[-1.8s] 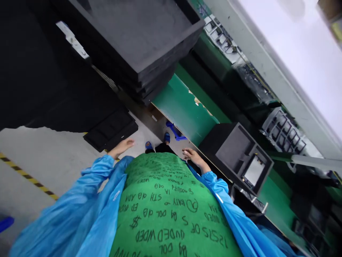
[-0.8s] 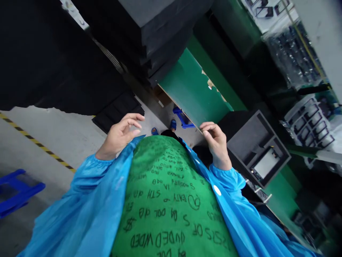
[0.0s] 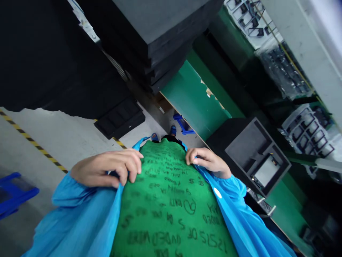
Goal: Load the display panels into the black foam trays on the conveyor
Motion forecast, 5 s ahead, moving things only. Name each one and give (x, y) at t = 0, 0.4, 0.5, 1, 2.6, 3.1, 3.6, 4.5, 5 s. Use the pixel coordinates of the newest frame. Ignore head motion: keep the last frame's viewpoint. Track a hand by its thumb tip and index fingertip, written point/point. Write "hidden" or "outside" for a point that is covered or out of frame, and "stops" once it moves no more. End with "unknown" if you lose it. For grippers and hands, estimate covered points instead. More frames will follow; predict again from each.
display panel with black glass and silver back: hidden hidden hidden hidden (193, 30) (194, 36) (207, 42) (213, 79) hidden
display panel with black glass and silver back: hidden hidden hidden hidden outside outside outside outside (184, 4)
left hand: (123, 182)/(127, 182) (141, 153)/(139, 153) (139, 155)/(136, 156) (130, 144)/(127, 146) (186, 104)/(184, 105) unknown
right hand: (192, 161)/(189, 162) (184, 154)/(184, 155) (186, 155)/(185, 156) (192, 150)/(191, 151) (193, 58)/(195, 52) (187, 47)/(189, 43) (207, 49)/(206, 49) (204, 60)/(202, 57) (182, 32)/(180, 31)

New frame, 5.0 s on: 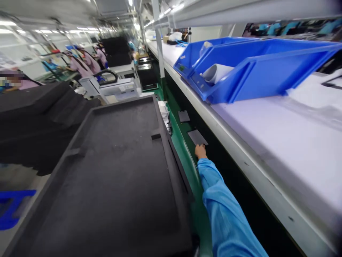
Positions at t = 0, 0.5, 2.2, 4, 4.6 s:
display panel with black glass and silver back: (197, 138) (204, 146) hidden hidden hidden
right hand: (198, 150)/(198, 147) (206, 154)/(208, 151) unknown

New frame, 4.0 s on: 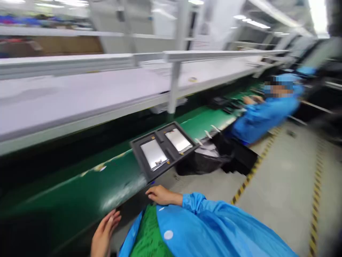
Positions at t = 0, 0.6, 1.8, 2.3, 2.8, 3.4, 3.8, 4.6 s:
display panel with black glass and silver back: hidden hidden hidden hidden outside (87, 219) (140, 163) (180, 131)
left hand: (115, 215)/(116, 212) outside unknown
right hand: (148, 196)/(143, 194) (104, 215)/(103, 213) unknown

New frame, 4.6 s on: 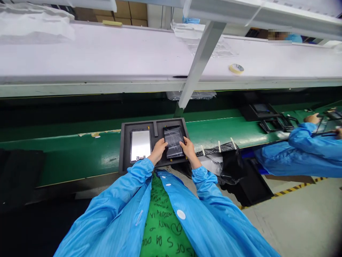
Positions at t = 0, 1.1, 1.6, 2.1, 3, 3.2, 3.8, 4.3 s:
display panel with black glass and silver back: (174, 141) (177, 141) (174, 137) (175, 135) hidden hidden hidden hidden
left hand: (169, 142)/(168, 138) (173, 144)/(172, 133) (173, 149)/(169, 140) (173, 149)/(173, 141) (55, 223)/(64, 212) (38, 241)/(49, 228) outside outside
right hand: (179, 142)/(182, 137) (184, 143)/(187, 136) (181, 143)/(182, 137) (179, 143)/(181, 139) (71, 194)/(74, 185) (66, 193)/(70, 185) (89, 153)/(93, 150) (85, 150)/(86, 149)

